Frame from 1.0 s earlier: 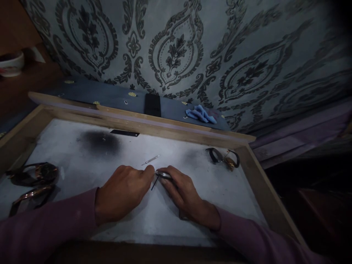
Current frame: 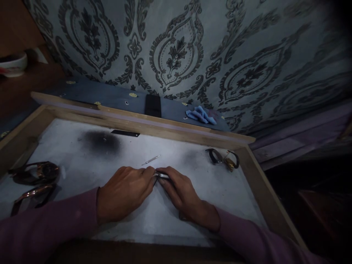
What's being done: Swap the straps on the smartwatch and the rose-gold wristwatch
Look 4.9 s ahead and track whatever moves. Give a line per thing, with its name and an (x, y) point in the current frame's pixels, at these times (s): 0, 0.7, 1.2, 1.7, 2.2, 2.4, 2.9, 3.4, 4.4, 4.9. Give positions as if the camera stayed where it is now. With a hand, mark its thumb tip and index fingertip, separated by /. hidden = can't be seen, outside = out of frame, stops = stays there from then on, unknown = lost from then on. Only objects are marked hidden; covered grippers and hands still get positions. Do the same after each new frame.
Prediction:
smartwatch with grey band: (162, 176) (166, 175) (167, 176) (164, 176) (162, 175) (160, 177) (172, 178) (178, 183) (173, 191) (173, 192)
grey perforated strap half: hidden (151, 176) (152, 179) (152, 175) (152, 171) (152, 171) (152, 167) (153, 169) (160, 189) (159, 190)
left hand: (151, 178)/(150, 183) (154, 178)/(156, 178) (151, 180)/(146, 182) (153, 175)/(150, 189) (150, 166)/(150, 184) (150, 163)/(147, 184) (159, 169)/(150, 184) (160, 170)/(149, 184) (168, 196)/(159, 205) (163, 197)/(160, 206)
right hand: (161, 180)/(154, 173) (162, 178)/(156, 173) (163, 179)/(155, 175) (169, 178)/(156, 167) (167, 176)/(156, 173) (166, 180)/(156, 175) (178, 183)/(167, 176) (185, 194)/(174, 187) (176, 201)/(166, 198) (177, 203)/(166, 199)

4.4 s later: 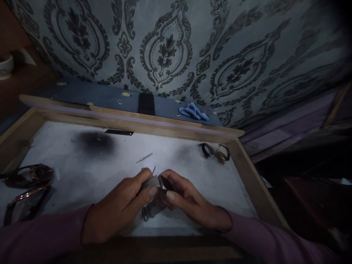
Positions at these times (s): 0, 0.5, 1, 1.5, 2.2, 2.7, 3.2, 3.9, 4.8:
smartwatch with grey band: (164, 184) (164, 185) (164, 183) (165, 183) (166, 184) (167, 186) (167, 190) (167, 191) (165, 193)
grey perforated strap half: (152, 183) (152, 184) (153, 185) (154, 186) (153, 186) (153, 187) (153, 191) (152, 192) (151, 194)
left hand: (159, 189)/(152, 198) (155, 190)/(153, 199) (154, 191)/(151, 199) (155, 194)/(154, 199) (156, 190)/(151, 198) (158, 192)/(149, 199) (156, 195)/(151, 200) (155, 198)/(149, 201) (152, 199)/(146, 205)
right hand: (167, 193)/(158, 191) (168, 194)/(159, 192) (169, 188)/(160, 187) (166, 189)/(159, 187) (165, 195)/(160, 191) (165, 195)/(159, 189) (165, 200)/(156, 190) (165, 202)/(157, 190) (164, 204)/(153, 189)

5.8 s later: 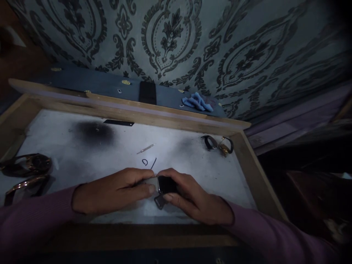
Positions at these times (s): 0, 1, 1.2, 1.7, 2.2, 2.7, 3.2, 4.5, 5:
smartwatch with grey band: (167, 185) (166, 189) (165, 191) (172, 171) (169, 167) (157, 162) (150, 162) (159, 174) (158, 179)
grey perforated strap half: (152, 182) (154, 189) (153, 191) (143, 179) (155, 182) (159, 152) (155, 152) (152, 152) (153, 161)
left hand: (157, 187)/(151, 200) (163, 189)/(149, 205) (164, 193)/(148, 205) (156, 164)/(154, 175) (151, 185)/(166, 188) (155, 156)/(141, 171) (150, 155)/(144, 166) (148, 150)/(137, 164) (153, 157)/(142, 173)
right hand: (165, 196)/(156, 183) (163, 200)/(153, 185) (162, 202)/(152, 187) (172, 166)/(164, 173) (173, 158)/(162, 167) (183, 146)/(165, 148) (172, 159)/(159, 150) (175, 166)/(162, 155) (173, 173)/(157, 156)

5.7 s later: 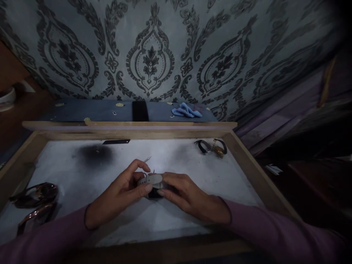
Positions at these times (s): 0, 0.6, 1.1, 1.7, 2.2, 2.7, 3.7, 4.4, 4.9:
smartwatch with grey band: (155, 192) (157, 196) (155, 189) (155, 190) (156, 191) (157, 182) (152, 191) (153, 194) (154, 195)
grey perforated strap half: (151, 180) (153, 190) (155, 184) (152, 179) (151, 177) (146, 170) (142, 186) (144, 189) (149, 193)
left hand: (153, 183)/(150, 176) (158, 196)/(161, 192) (154, 193)/(155, 191) (151, 177)/(147, 187) (150, 176)/(149, 181) (143, 168)/(141, 177) (151, 187)/(139, 194) (157, 190)/(145, 194) (156, 190)/(152, 187)
right hand: (158, 191)/(152, 191) (162, 196)/(165, 195) (167, 177)/(169, 188) (158, 190)/(152, 179) (157, 192)/(151, 181) (158, 189)/(154, 177) (157, 199)/(148, 184) (152, 199)/(155, 194) (153, 204)/(154, 195)

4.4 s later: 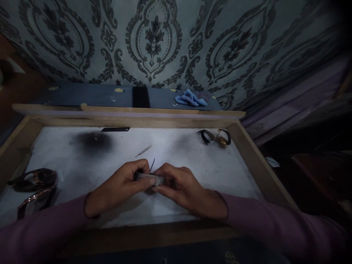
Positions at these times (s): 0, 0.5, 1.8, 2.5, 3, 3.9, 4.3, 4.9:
smartwatch with grey band: (154, 183) (155, 184) (192, 150) (195, 143) (193, 140) stops
grey perforated strap half: (144, 177) (150, 182) (181, 140) (185, 136) stops
rose-gold wristwatch with dark strap: (37, 199) (37, 199) hidden hidden hidden hidden (8, 231) (34, 204)
left hand: (157, 178)/(145, 182) (157, 178)/(153, 175) (153, 174)/(151, 170) (154, 176)/(149, 177) (154, 176)/(149, 178) (56, 176)/(69, 174) (6, 209)/(7, 212) (23, 205)/(40, 194)
right hand: (152, 187)/(155, 182) (153, 192)/(154, 183) (194, 137)/(192, 143) (197, 146)/(194, 142) (198, 146)/(190, 144) (184, 161)/(176, 156) (151, 182)/(142, 180) (159, 160)/(151, 160)

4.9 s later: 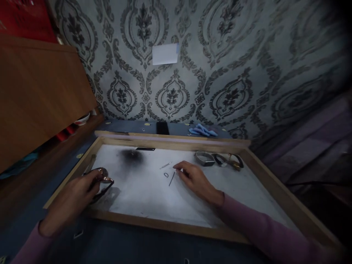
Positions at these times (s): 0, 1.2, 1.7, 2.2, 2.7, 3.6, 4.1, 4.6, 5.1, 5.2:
rose-gold wristwatch with dark strap: (104, 183) (154, 165) (159, 170) (162, 170) (165, 170) (166, 172) (170, 172) (169, 173) (168, 178) (168, 176)
silver spring bar tool: (166, 166) (168, 167) (167, 175) (171, 184) (187, 210) stops
left hand: (100, 182)/(104, 180) (155, 161)/(154, 162) (163, 165)/(159, 166) (164, 166)/(161, 167) (165, 161)/(162, 167) (165, 174)/(167, 172) (165, 156)/(165, 162) (167, 160)/(166, 164) (170, 162)/(168, 167) (170, 162)/(167, 168)
right hand: (179, 170)/(173, 170) (172, 168)/(168, 167) (168, 172)/(163, 168) (169, 173)/(166, 170) (168, 176)/(172, 174) (167, 174)/(171, 180) (171, 169)/(171, 177) (167, 173)/(172, 177) (167, 178)/(166, 173) (169, 178)/(166, 174)

